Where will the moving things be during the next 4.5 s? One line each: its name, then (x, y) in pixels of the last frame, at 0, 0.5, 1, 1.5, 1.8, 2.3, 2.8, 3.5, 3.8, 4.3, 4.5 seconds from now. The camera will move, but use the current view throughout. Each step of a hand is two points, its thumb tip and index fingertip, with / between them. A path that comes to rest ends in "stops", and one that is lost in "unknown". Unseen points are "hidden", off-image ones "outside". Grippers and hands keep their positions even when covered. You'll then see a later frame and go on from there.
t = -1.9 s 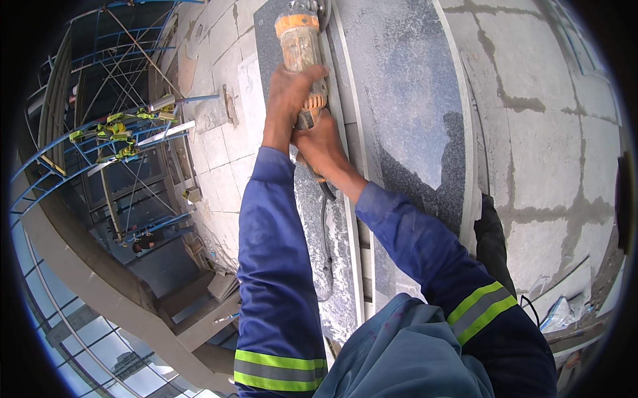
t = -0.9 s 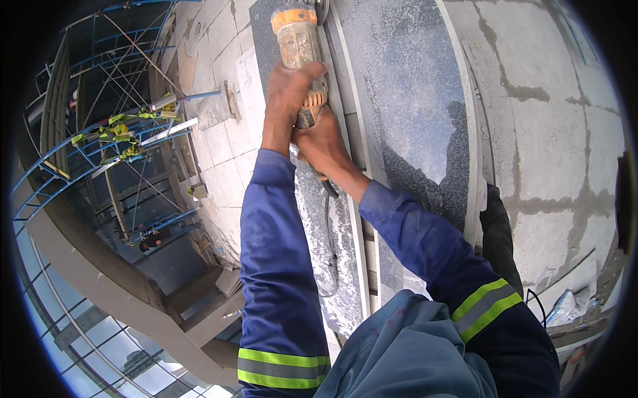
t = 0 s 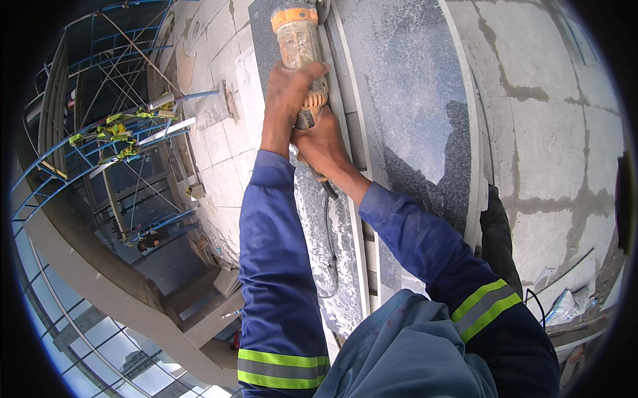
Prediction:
right hand: (283, 130)/(303, 117) (283, 131)/(304, 119) (289, 122)/(298, 114) (289, 125)/(297, 118) (289, 122)/(296, 114) (289, 123)/(298, 115) (284, 123)/(298, 112) (288, 126)/(295, 119) (289, 128)/(298, 122) (291, 124)/(295, 120) (293, 122)/(295, 117)

